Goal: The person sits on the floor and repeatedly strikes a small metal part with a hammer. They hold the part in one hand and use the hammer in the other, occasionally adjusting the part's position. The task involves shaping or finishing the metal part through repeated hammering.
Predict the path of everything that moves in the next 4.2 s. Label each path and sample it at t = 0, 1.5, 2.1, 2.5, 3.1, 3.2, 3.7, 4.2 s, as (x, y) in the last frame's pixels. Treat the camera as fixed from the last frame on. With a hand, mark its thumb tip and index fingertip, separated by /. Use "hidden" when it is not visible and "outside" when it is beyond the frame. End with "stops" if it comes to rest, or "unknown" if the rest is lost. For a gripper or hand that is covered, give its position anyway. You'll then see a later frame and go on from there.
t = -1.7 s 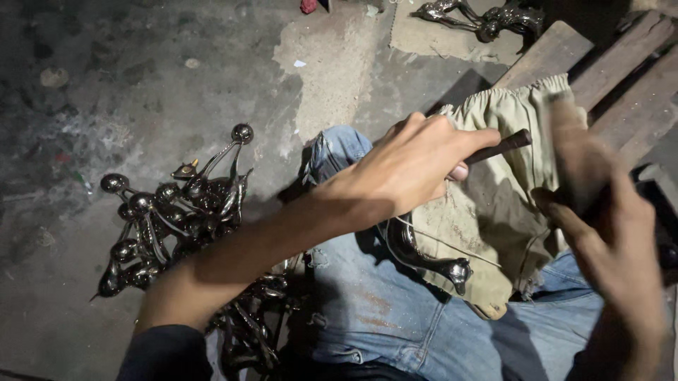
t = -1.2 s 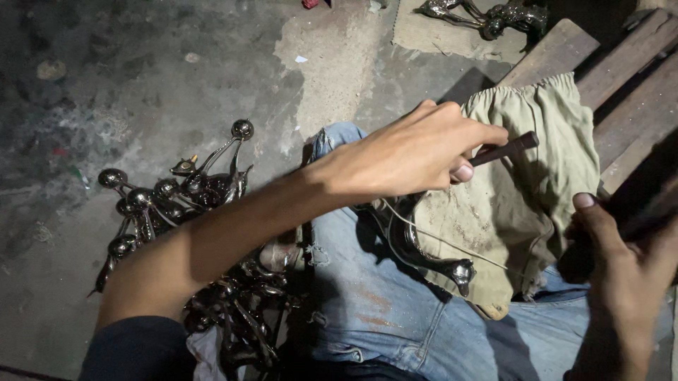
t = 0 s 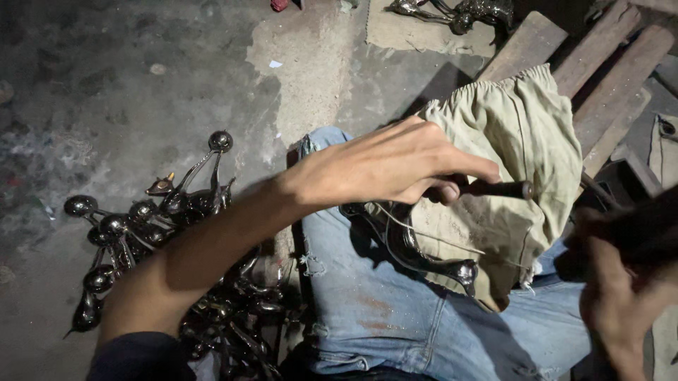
flat wooden mallet stick: (634, 233) (533, 87) (497, 97) (632, 230) (644, 207) (639, 204) (596, 201) (592, 255)
dark metal punch: (487, 189) (419, 142) (407, 163) (419, 158) (471, 141) (475, 144) (489, 162) (487, 203)
left hand: (437, 176)/(494, 174) (403, 164)/(416, 144) (402, 176)/(407, 165) (419, 175)/(430, 149) (426, 154)/(474, 133) (423, 157)/(472, 135) (442, 166)/(490, 142) (436, 182)/(502, 184)
right hand: (579, 241)/(595, 208) (556, 138)/(546, 75) (538, 149)/(530, 92) (582, 222)/(660, 203) (600, 221)/(614, 198) (598, 220)/(608, 199) (561, 244)/(650, 209) (527, 282)/(602, 265)

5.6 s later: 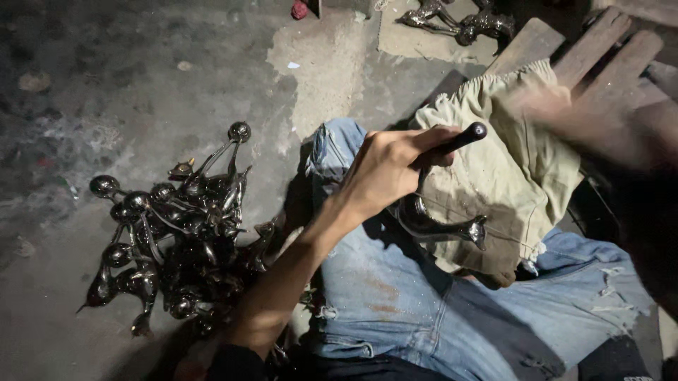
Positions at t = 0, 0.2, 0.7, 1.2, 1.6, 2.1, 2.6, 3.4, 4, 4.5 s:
flat wooden mallet stick: (588, 127) (557, 135) (565, 57) (499, 185) (628, 276) (618, 232) (575, 203) (601, 272) (603, 276) (555, 214)
dark metal punch: (453, 144) (448, 142) (419, 151) (417, 142) (414, 134) (484, 142) (496, 158) (492, 171) (484, 188) (460, 180)
left hand: (439, 156)/(460, 128) (427, 155)/(452, 130) (416, 160)/(429, 147) (402, 165)/(404, 166) (430, 155)/(433, 132) (436, 139)/(489, 134) (445, 137)/(515, 140) (447, 151)/(511, 157) (431, 148)/(495, 170) (417, 162)/(462, 167)
right hand: (590, 182)/(592, 122) (586, 172)/(583, 112) (570, 155)/(555, 94) (574, 200)/(575, 153) (586, 288)/(616, 265) (583, 277)/(596, 256) (567, 248)/(600, 226) (555, 271)/(591, 259) (549, 263)/(586, 224) (578, 243)/(592, 200)

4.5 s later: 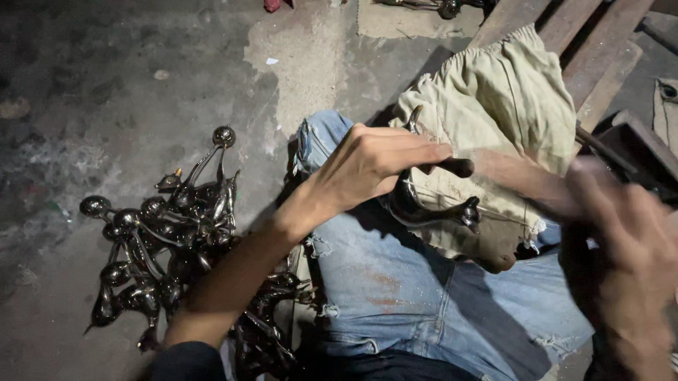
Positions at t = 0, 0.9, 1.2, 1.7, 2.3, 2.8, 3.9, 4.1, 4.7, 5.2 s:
flat wooden mallet stick: (551, 190) (485, 141) (418, 131) (417, 97) (500, 85) (485, 113) (375, 72) (346, 92) (512, 97) (614, 171)
dark metal punch: (447, 164) hidden hidden (390, 137) (410, 139) (400, 149) (387, 137) (378, 138) (369, 128) (465, 134)
left hand: (402, 150)/(447, 151) (394, 153)/(396, 152) (391, 150)/(380, 142) (384, 136)/(398, 136) (405, 147)/(421, 129) (401, 157)/(415, 134) (395, 143)/(402, 134) (395, 144)/(397, 141) (391, 140)/(386, 117) (414, 130)/(474, 123)
right hand: (578, 218)/(588, 172) (579, 155)/(506, 101) (528, 145)/(449, 100) (529, 103)/(449, 50) (574, 115)/(554, 31) (543, 115)/(503, 62) (506, 70)/(420, 27) (481, 77)/(377, 41) (556, 150)/(561, 56) (568, 217)/(610, 193)

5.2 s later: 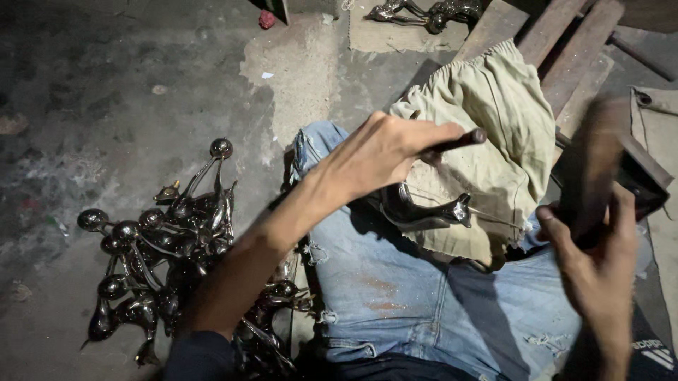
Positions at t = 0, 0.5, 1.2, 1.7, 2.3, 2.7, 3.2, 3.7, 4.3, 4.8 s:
flat wooden mallet stick: (593, 175) (620, 199) (608, 219) (618, 220) (633, 163) (528, 116) (458, 94) (387, 32) (397, 92) (611, 141)
dark metal punch: (453, 143) (462, 148) (456, 163) (446, 177) (421, 164) (413, 145) (385, 135) (375, 136) (368, 148) (438, 142)
left hand: (406, 139)/(461, 132) (413, 145)/(469, 136) (409, 156)/(469, 152) (401, 159)/(450, 162) (414, 171)/(431, 151) (411, 164)/(412, 139) (387, 146)/(398, 140) (377, 154)/(383, 137) (379, 159)/(377, 148) (414, 145)/(445, 129)
right hand: (554, 219)/(591, 195) (551, 218)/(598, 182) (543, 226)/(639, 217) (565, 212)/(677, 202) (549, 180)/(578, 145) (548, 156)/(536, 102) (558, 95)/(487, 52) (477, 29)/(417, 13) (470, 12)/(379, 1) (555, 202)/(599, 158)

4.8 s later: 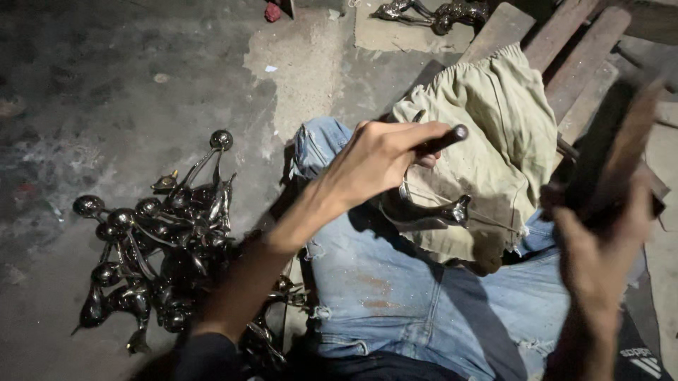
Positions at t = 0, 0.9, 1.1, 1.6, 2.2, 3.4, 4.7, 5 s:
flat wooden mallet stick: (612, 148) (590, 177) (565, 178) (615, 189) (592, 91) (452, 12) (618, 134) (532, 173)
dark metal punch: (440, 142) (449, 152) (448, 153) (436, 156) (424, 138) (387, 126) (458, 144) (460, 152)
left hand: (415, 144)/(447, 130) (402, 150)/(458, 139) (409, 157)/(455, 143) (417, 160)/(446, 148) (405, 146)/(425, 130) (400, 141)/(388, 128) (409, 153)/(463, 126) (419, 158)/(461, 135)
right hand: (553, 208)/(599, 165) (545, 214)/(574, 152) (552, 207)/(585, 160) (568, 203)/(643, 167) (547, 139)/(587, 86) (482, 74)/(440, 18) (539, 196)/(579, 133) (543, 210)/(567, 157)

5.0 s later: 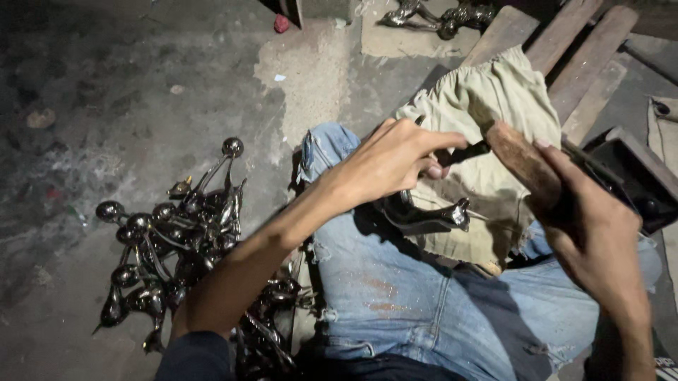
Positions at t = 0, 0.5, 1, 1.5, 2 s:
flat wooden mallet stick: (535, 175) (533, 161) (617, 94) (538, 52) (452, 92)
dark metal punch: (461, 155) (452, 153) (444, 150) (427, 137) (400, 135)
left hand: (421, 162)/(461, 138) (420, 158)/(457, 139) (419, 161)/(448, 138) (412, 152)/(424, 123) (405, 155)/(397, 125)
right hand: (547, 211)/(570, 158) (549, 192)/(562, 141) (540, 171)/(555, 105) (535, 132)/(520, 62) (505, 86)/(469, 47)

